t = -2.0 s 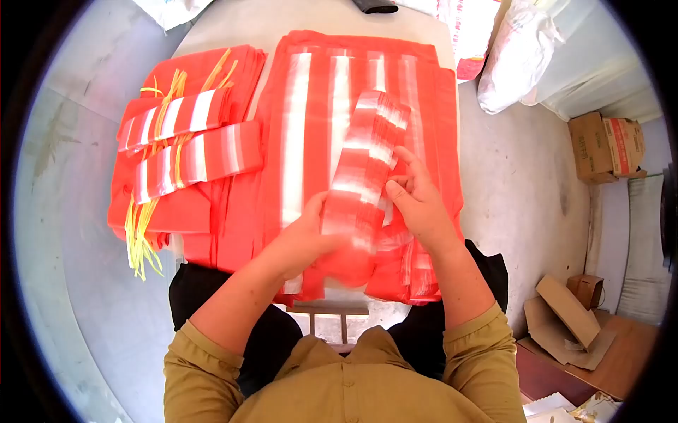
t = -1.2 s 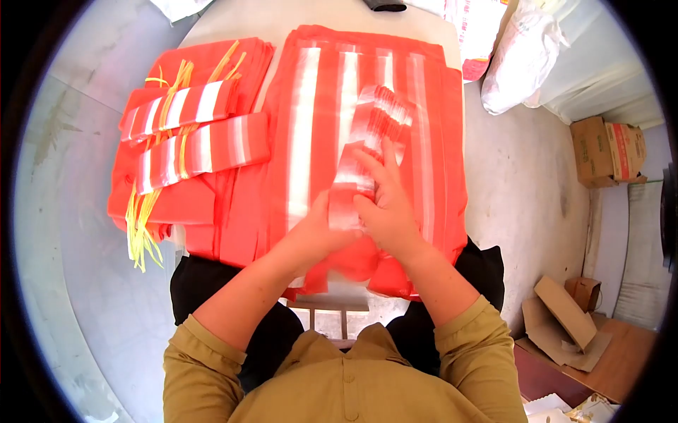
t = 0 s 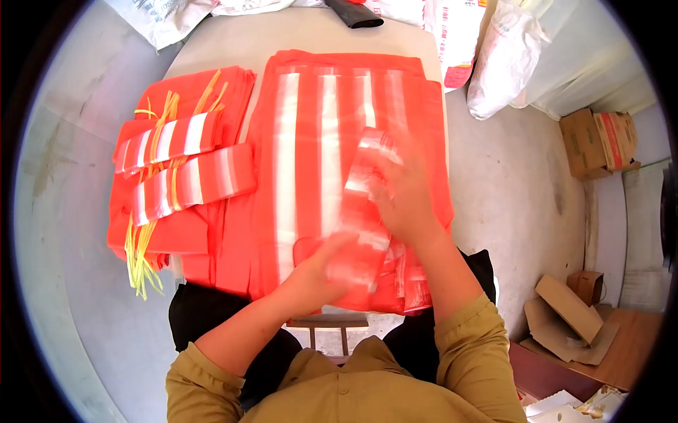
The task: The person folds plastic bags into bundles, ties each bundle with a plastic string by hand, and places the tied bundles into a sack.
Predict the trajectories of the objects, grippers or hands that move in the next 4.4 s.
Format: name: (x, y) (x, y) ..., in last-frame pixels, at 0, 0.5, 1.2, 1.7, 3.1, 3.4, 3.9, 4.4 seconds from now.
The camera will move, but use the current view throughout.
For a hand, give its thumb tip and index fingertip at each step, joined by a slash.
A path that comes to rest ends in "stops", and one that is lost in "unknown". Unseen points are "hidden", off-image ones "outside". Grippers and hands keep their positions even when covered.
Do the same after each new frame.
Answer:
folded bundle of red-and-white striped plastic bags: (368, 208) (362, 206) (358, 211) (356, 198) (360, 189) (358, 198) (346, 215) (342, 211)
yellow plastic string: hidden hidden hidden hidden (169, 232) (216, 220) (273, 211) (298, 201)
left hand: (349, 285)/(352, 238) (346, 283)/(346, 246) (337, 280)/(344, 236) (356, 268)/(358, 225) (168, 242)/(166, 245) (226, 221)/(208, 211) (331, 197)/(347, 193) (342, 216)/(337, 198)
right hand: (374, 183)/(368, 156) (351, 224)/(343, 216) (395, 170)/(402, 138) (362, 204)/(394, 160) (369, 200)/(392, 160) (368, 201)/(389, 163) (364, 215)/(381, 177) (411, 196)/(410, 190)

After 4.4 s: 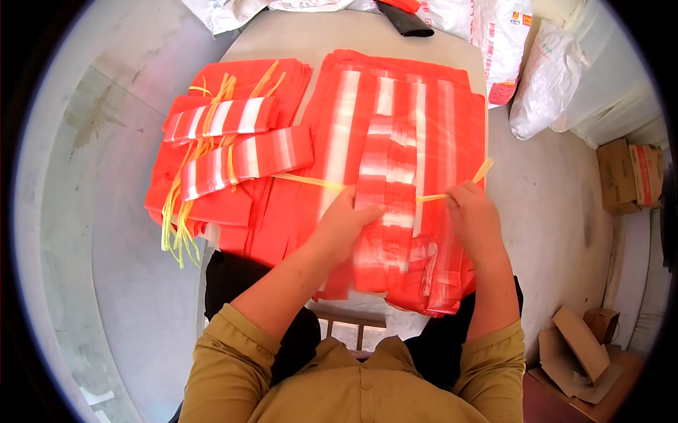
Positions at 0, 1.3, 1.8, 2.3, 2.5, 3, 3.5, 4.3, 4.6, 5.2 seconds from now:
yellow plastic string: (344, 188) (418, 187) (387, 198) (387, 186) (381, 187) (391, 200) (380, 188) (392, 201) (391, 199) (378, 197)
left hand: (383, 207)/(380, 191) (362, 204)/(368, 191) (378, 202)/(379, 193) (385, 195)/(388, 189) (382, 195)/(378, 190) (383, 198)/(381, 195) (352, 184)/(344, 186) (373, 205)/(364, 214) (366, 201)/(355, 209) (365, 187)/(360, 187)
right hand: (449, 198)/(449, 192) (439, 176)/(428, 166) (394, 203)/(388, 193) (391, 199)/(394, 194) (392, 202)/(389, 191) (394, 204)/(396, 195) (404, 196)/(403, 181) (414, 187)/(411, 196) (417, 189)/(423, 203) (388, 199)/(385, 201)

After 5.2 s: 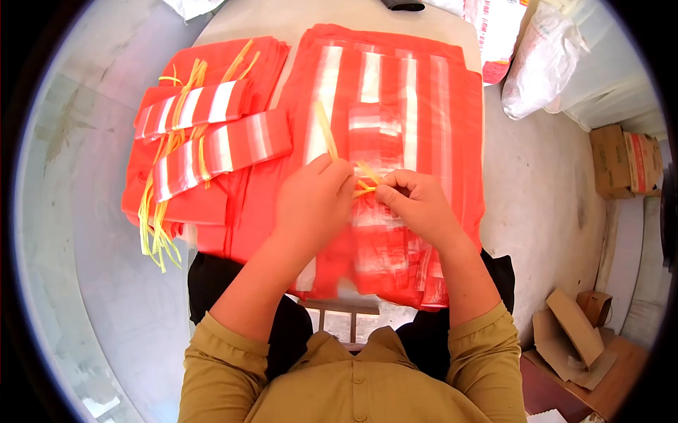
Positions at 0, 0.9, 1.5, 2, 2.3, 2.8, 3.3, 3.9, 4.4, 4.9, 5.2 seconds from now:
folded bundle of red-and-white striped plastic bags: (374, 197) (374, 197) (374, 197) (374, 197) (374, 197) (374, 197) (378, 205) (377, 203) (387, 203) (388, 204) (394, 205)
left hand: (351, 179)/(345, 178) (370, 193)/(367, 188) (372, 201)/(364, 197) (366, 191)/(364, 192) (364, 190)/(364, 193) (352, 186)/(342, 183) (359, 209)/(349, 194) (365, 199)/(364, 180) (360, 187)/(370, 186) (375, 202)/(373, 185) (385, 223)/(373, 193)
right hand: (378, 190)/(375, 192) (379, 194)/(382, 189) (385, 193)/(377, 180) (379, 200)/(372, 188) (383, 200)/(377, 193) (389, 214)/(382, 208) (400, 199)/(402, 159) (397, 192)/(399, 170) (400, 195)/(407, 157) (397, 196)/(418, 152) (403, 190)/(426, 151)

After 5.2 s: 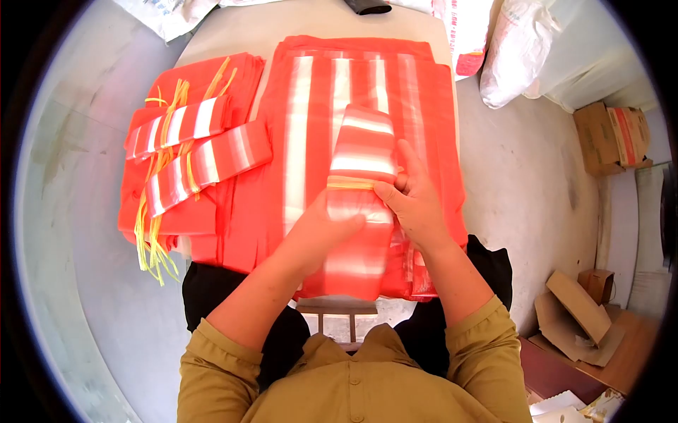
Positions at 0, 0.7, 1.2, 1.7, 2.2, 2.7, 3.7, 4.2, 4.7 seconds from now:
folded bundle of red-and-white striped plastic bags: (360, 192) (378, 185) (375, 187) (374, 184) (374, 185) (386, 198) (508, 320) (464, 311) (472, 306)
yellow plastic string: (352, 184) (376, 177) (365, 176) (354, 176) (364, 176) (387, 182) (509, 319) (465, 309) hidden
left hand: (363, 216)/(351, 190) (365, 229)/(361, 208) (359, 232)/(355, 208) (359, 237)/(353, 208) (359, 237)/(352, 206) (377, 244)/(368, 212) (353, 213)/(359, 176) stops
right hand: (376, 183)/(397, 145) (400, 172)/(416, 138) (350, 206)/(347, 164) (361, 178)/(355, 145) (357, 153)/(359, 116) (394, 218)/(412, 184) (502, 335)/(513, 317) (455, 324)/(466, 311) (455, 310)/(467, 298)

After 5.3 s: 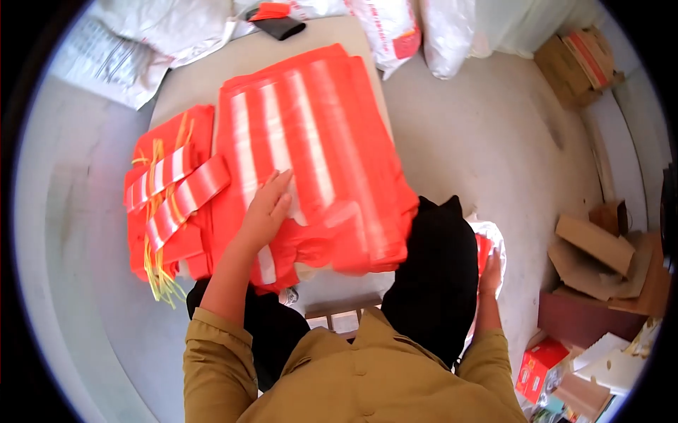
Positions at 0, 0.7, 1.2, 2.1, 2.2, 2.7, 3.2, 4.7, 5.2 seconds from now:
left hand: (289, 196)/(291, 174) (264, 226)/(263, 200) (292, 213)/(296, 198) (206, 195)/(221, 186) (205, 194)/(221, 186) (242, 223)/(230, 198) (223, 247)/(227, 236) (223, 201)/(221, 190) (212, 199)/(219, 190)
right hand: (490, 256)/(494, 249) (316, 205)/(306, 189) (320, 201)/(312, 192) (309, 180)/(310, 191) (309, 175)/(307, 186) (307, 171)/(303, 181) (298, 224)/(289, 215) (298, 198)/(296, 196) (301, 180)/(298, 182)

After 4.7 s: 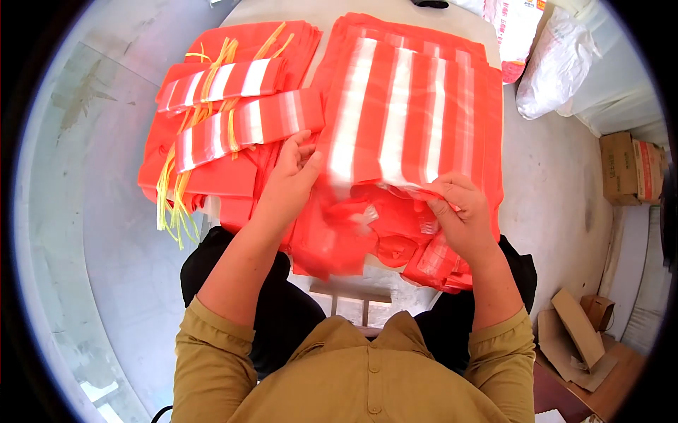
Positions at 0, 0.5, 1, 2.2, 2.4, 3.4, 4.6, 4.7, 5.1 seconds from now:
flat batch of red-and-white striped plastic bags: (405, 129) (406, 125) (404, 123) (410, 132) (411, 131) (413, 135) (424, 143) stops
left hand: (318, 152)/(311, 134) (306, 144)/(311, 134) (333, 151)/(319, 136) (395, 164)/(392, 177) (394, 167)/(389, 167) (388, 207)/(400, 195) (399, 194)/(404, 191) (400, 196)/(405, 191) (384, 210)/(397, 205)
right hand: (428, 198)/(424, 193) (442, 181)/(432, 179) (446, 174)/(435, 173) (412, 238)/(402, 233) (413, 240)/(404, 235) (416, 212)/(414, 204) (480, 220)/(483, 187) (475, 235)/(473, 202) (477, 235)/(465, 232)

